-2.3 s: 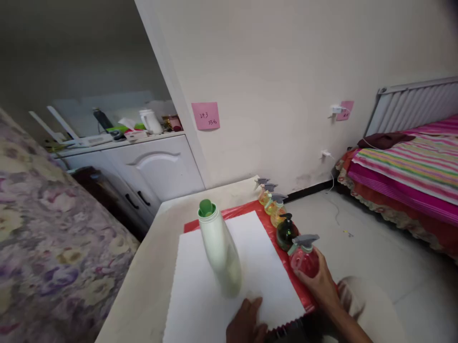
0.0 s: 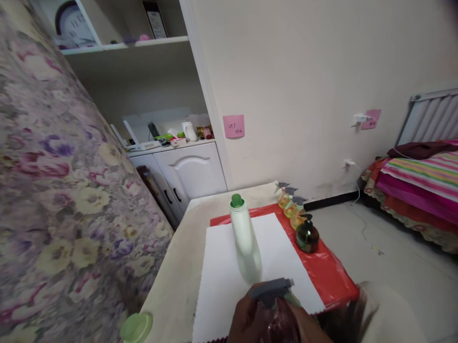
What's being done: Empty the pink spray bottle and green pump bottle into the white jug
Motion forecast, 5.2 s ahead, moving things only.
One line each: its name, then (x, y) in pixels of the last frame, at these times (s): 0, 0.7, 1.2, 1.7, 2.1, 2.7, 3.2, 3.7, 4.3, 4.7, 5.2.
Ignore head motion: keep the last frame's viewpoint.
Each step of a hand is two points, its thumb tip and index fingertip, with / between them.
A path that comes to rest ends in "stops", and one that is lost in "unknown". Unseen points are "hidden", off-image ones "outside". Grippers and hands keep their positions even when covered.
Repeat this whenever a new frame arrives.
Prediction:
pink translucent spray bottle: (276, 324) (279, 325) (280, 333) (281, 325) (282, 325) (282, 287) (283, 262) (267, 208) (256, 197) (255, 196) (253, 194)
gray and green trigger spray head: (272, 290) (264, 282) (258, 280) (223, 256) (203, 248) (209, 249) (207, 253) (202, 253) stops
left hand: (275, 312)/(275, 289) (282, 313)/(273, 287) (275, 300)/(268, 281) (231, 267)/(233, 253) (209, 254)/(214, 248) (210, 247)/(213, 253) (206, 258)/(205, 261) (233, 262)/(237, 267) (249, 276)/(253, 266) stops
right hand: (269, 330)/(261, 301) outside/(265, 287) outside/(266, 294) outside/(271, 295) outside/(272, 295) unknown

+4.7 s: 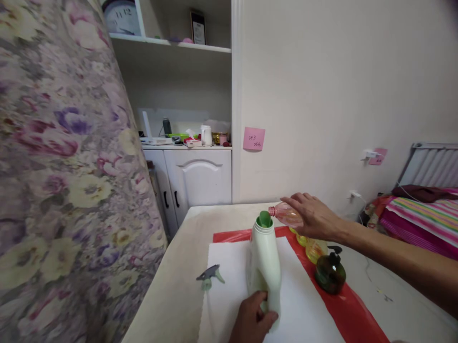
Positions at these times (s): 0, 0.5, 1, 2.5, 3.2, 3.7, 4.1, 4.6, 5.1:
pink translucent spray bottle: (289, 214) (288, 212) (288, 212) (288, 212) (287, 211) (286, 209) (286, 207) (289, 195) (290, 198)
left hand: (272, 316)/(275, 305) (272, 316)/(274, 304) (273, 318)/(274, 304) (273, 319)/(274, 307) (274, 321)/(274, 305) (274, 322)/(274, 306) (275, 321)/(275, 306) (275, 323)/(275, 306) (276, 325)/(275, 304)
right hand: (300, 223)/(282, 200) (300, 220)/(280, 199) (299, 219)/(279, 199) (303, 217)/(279, 199) (304, 214)/(279, 199) (303, 212)/(277, 199) (297, 210)/(276, 200) (286, 211)/(267, 206) (279, 220)/(263, 212)

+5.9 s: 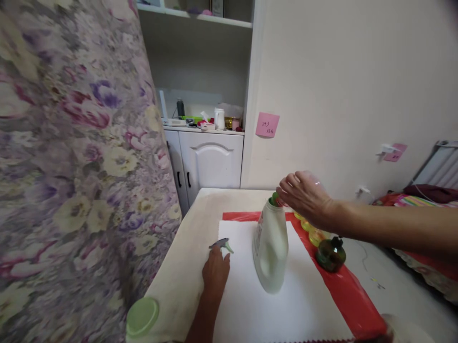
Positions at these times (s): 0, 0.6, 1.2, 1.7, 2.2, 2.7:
pink translucent spray bottle: (302, 187) (328, 223) (293, 334) (300, 334) (312, 330) (320, 328)
gray and green trigger spray head: (221, 245) (221, 242) (221, 268) (263, 283) (288, 309) (290, 295)
left hand: (226, 253)/(224, 249) (219, 245)/(217, 250) (234, 272)/(227, 268) (278, 287)/(266, 279) (307, 310)/(295, 301) (311, 302)/(295, 289)
right hand: (301, 201)/(286, 195) (324, 228)/(318, 200) outside/(285, 303) outside/(290, 301) outside/(303, 305) outside/(314, 303)

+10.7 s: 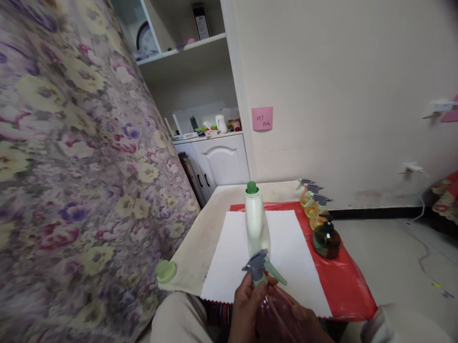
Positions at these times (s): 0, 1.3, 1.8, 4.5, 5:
pink translucent spray bottle: (274, 315) (272, 294) (271, 296) (215, 199) (215, 200)
gray and green trigger spray head: (258, 266) (265, 251) (266, 252) (211, 187) (211, 187)
left hand: (264, 281)/(270, 275) (269, 287)/(267, 268) (268, 279)/(268, 268) (213, 193)/(213, 191) unknown
right hand: (290, 304)/(265, 286) (292, 302)/(270, 275) (292, 294)/(270, 275) unknown

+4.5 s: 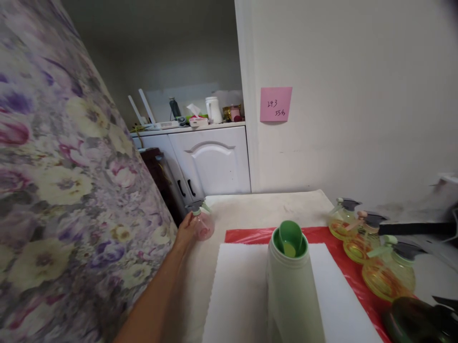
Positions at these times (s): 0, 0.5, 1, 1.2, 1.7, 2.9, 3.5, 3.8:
dark green pump bottle: (422, 322) (422, 322) (422, 322) (422, 322) (422, 317) outside hidden hidden

